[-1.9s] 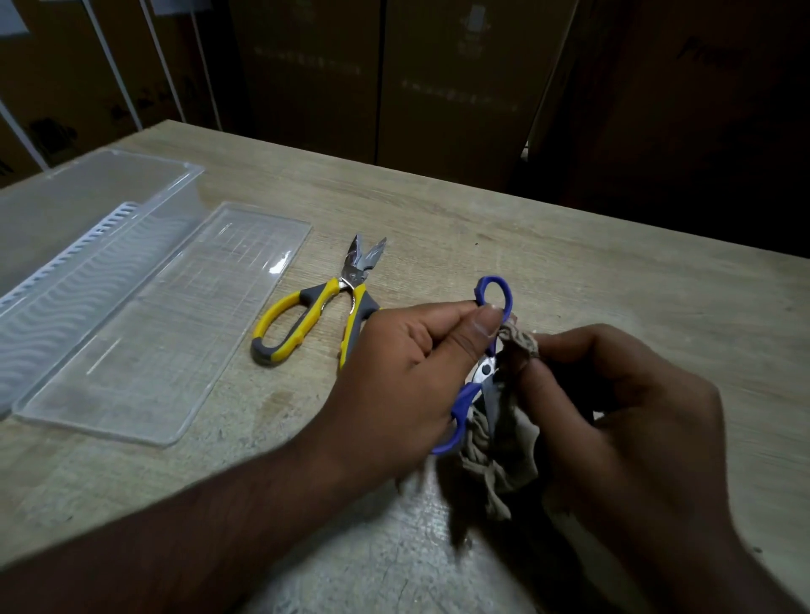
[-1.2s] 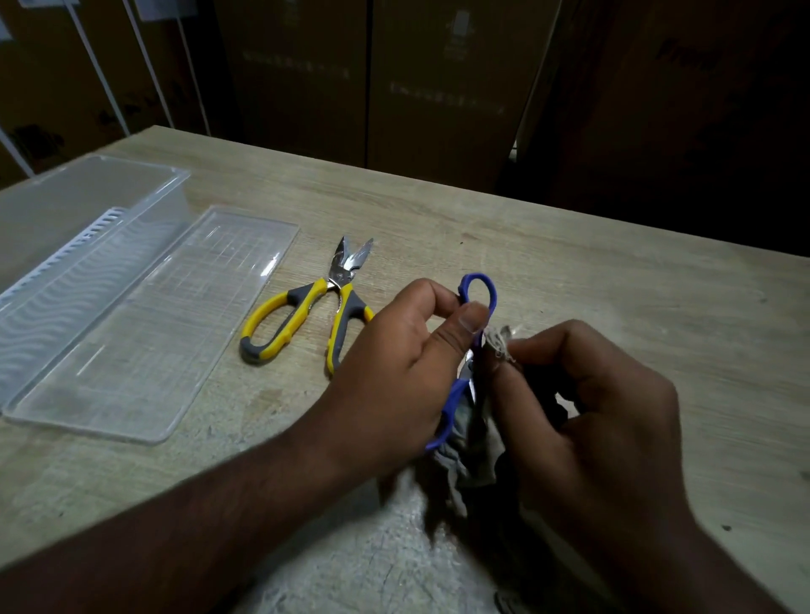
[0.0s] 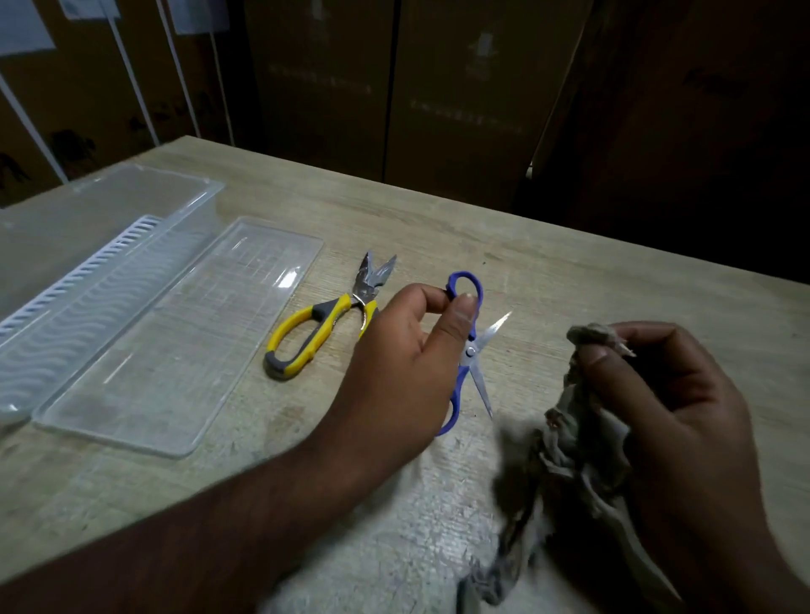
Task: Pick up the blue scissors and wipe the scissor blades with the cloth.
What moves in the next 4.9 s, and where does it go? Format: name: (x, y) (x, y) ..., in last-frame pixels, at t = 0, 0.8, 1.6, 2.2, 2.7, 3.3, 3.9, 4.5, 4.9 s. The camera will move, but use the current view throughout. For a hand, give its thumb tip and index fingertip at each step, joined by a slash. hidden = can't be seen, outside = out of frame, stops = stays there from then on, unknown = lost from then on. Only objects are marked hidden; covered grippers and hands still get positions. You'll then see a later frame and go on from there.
blue-handled scissors: (470, 352) (504, 398) (481, 378) (481, 386) (494, 396) (483, 384) (485, 383) (485, 393) (488, 396)
grey cloth rag: (585, 446) (563, 451) (573, 450) (517, 461) (550, 463) (546, 445) (541, 444) (531, 486) (524, 482)
left hand: (465, 295)/(464, 325) (516, 340)/(502, 366) (490, 325)/(476, 357) (497, 330)/(481, 368) (502, 346)/(491, 375) (478, 330)/(476, 360) (482, 327)/(479, 360) (502, 334)/(487, 370) (501, 339)/(501, 376)
right hand: (588, 352)/(594, 356) (567, 350)/(575, 370) (575, 364)/(579, 373) (517, 400)/(497, 378) (550, 408)/(536, 390) (545, 378)/(546, 376) (544, 381)/(536, 365) (523, 419)/(502, 398) (515, 423)/(491, 396)

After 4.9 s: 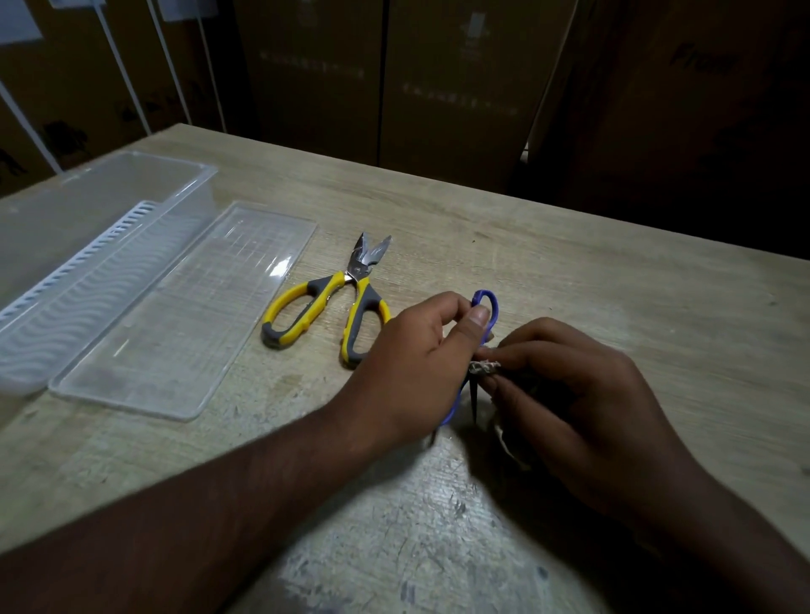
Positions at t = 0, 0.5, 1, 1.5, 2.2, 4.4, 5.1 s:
blue-handled scissors: (473, 360) (473, 355) (469, 349) (472, 348) (485, 315) (474, 356) (466, 347)
grey cloth rag: (505, 433) (540, 412) (556, 388) (528, 402) (560, 393) (491, 450) (500, 434)
left hand: (484, 306)/(485, 341) (474, 305)/(483, 339) (465, 296)/(469, 339) (467, 295)/(474, 336) (452, 278)/(461, 324) (480, 297)/(491, 336) (457, 307)/(479, 333)
right hand: (497, 380)/(475, 357) (537, 353)/(522, 330) (566, 323)/(562, 323) (532, 337)/(526, 325) (545, 339)/(554, 333) (486, 368)/(457, 346) (496, 394)/(463, 365)

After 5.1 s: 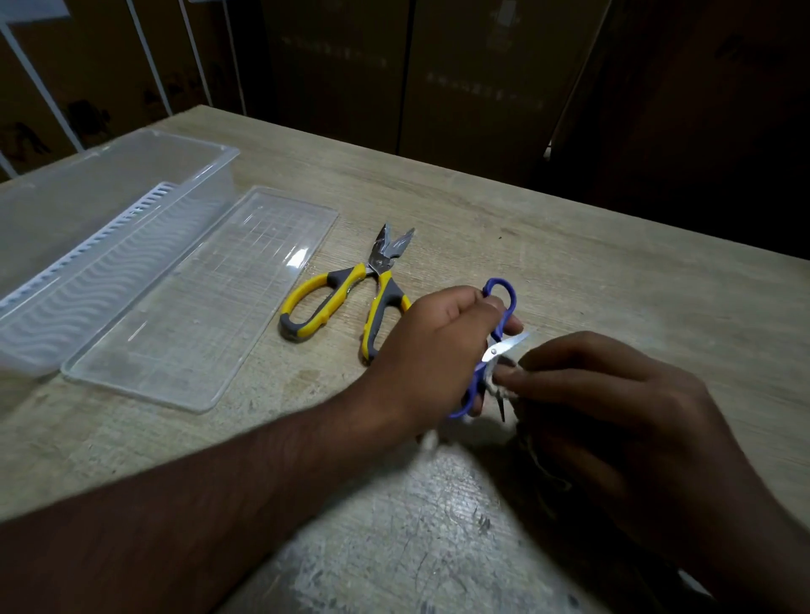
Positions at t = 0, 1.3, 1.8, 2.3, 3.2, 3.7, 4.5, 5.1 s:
blue-handled scissors: (494, 351) (501, 361) (503, 365) (496, 360) (499, 368) (498, 365) (503, 369) (496, 365)
grey cloth rag: (534, 449) (601, 435) (549, 458) (532, 463) (499, 399) (542, 482) (540, 476) (535, 485)
left hand: (487, 307)/(509, 336) (503, 308)/(525, 348) (505, 314)/(524, 358) (502, 306)/(521, 348) (509, 312)/(521, 355) (512, 311)/(524, 351) (516, 314)/(529, 353) (512, 308)/(525, 350)
right hand: (531, 405)/(494, 371) (631, 372)/(566, 359) (532, 399)/(521, 366) (535, 396)/(509, 370) (529, 418)/(511, 411) (520, 410)/(514, 401) (539, 416)/(523, 397) (529, 430)/(510, 404)

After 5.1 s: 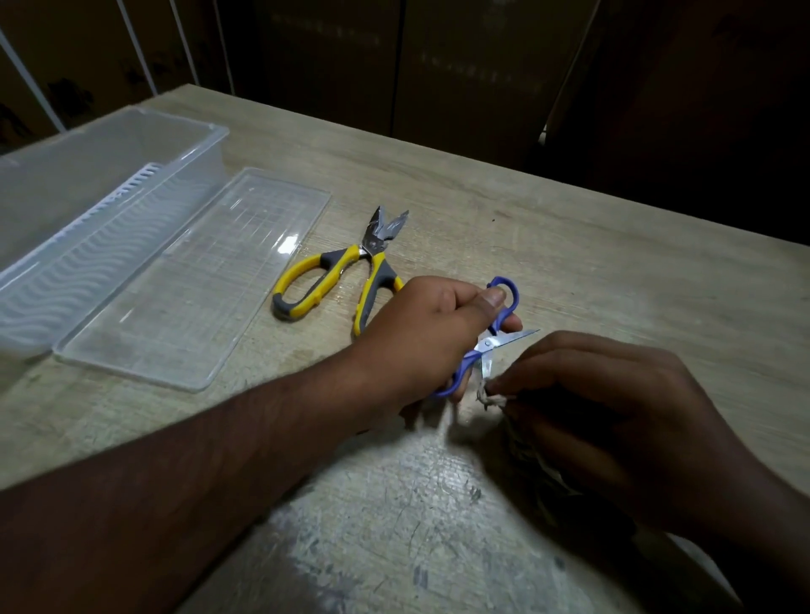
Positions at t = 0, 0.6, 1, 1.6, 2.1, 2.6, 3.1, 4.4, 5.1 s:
grey cloth rag: (524, 456) (527, 446) (528, 447) (524, 433) (481, 418) (524, 428) (523, 432) (512, 436) (525, 483)
left hand: (503, 287)/(516, 328) (496, 293)/(515, 330) (487, 296)/(506, 332) (503, 285)/(517, 327) (486, 294)/(505, 318) (507, 289)/(525, 324) (498, 287)/(516, 316) (509, 287)/(527, 329) (506, 287)/(523, 323)
right hand: (519, 404)/(501, 379) (516, 385)/(494, 355) (512, 386)/(493, 363) (516, 381)/(499, 357) (510, 424)/(490, 416) (516, 373)/(518, 341) (507, 374)/(508, 377) (510, 381)/(502, 375) (495, 424)/(481, 414)

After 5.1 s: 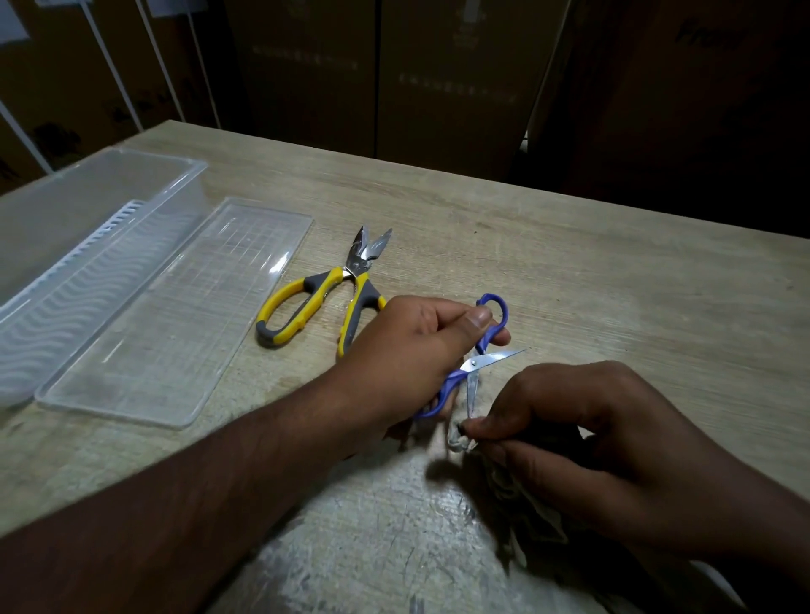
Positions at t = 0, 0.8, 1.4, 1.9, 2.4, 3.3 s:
grey cloth rag: (516, 500) (478, 418) (483, 444) (492, 474) (467, 433) (459, 428)
left hand: (487, 301)/(507, 335) (483, 320)/(503, 349) (474, 318)/(495, 346) (484, 321)/(496, 351) (484, 326)/(494, 355) (479, 310)/(496, 338)
right hand: (483, 441)/(468, 432) (501, 422)/(487, 401) (495, 440)/(483, 420) (510, 500)/(471, 394) (479, 441)/(478, 430) (478, 401)/(448, 369)

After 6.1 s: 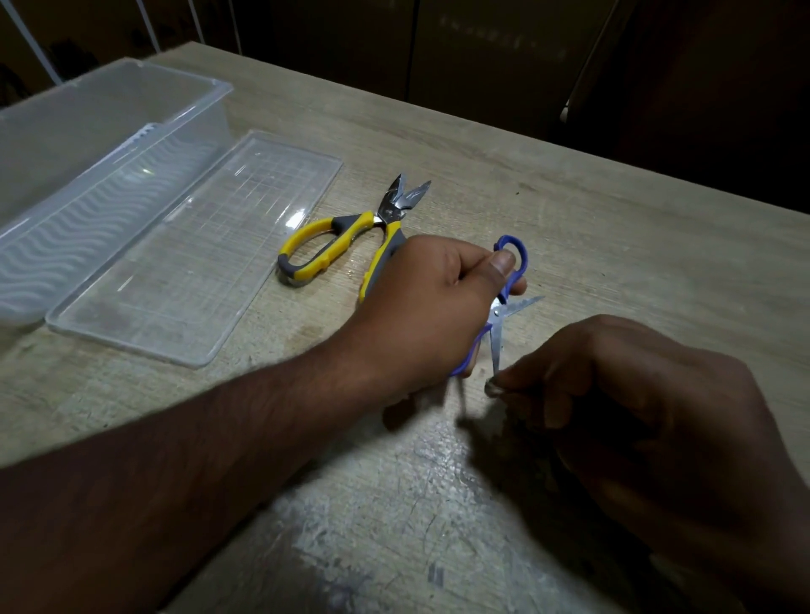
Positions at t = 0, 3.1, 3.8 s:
blue-handled scissors: (497, 311) (492, 273) (521, 296)
grey cloth rag: (500, 394) (572, 391) (597, 324)
left hand: (501, 257)/(520, 292) (487, 205)/(516, 246) (517, 226)/(517, 280)
right hand: (541, 398)/(540, 407) (601, 378)/(570, 369) (586, 322)/(596, 248)

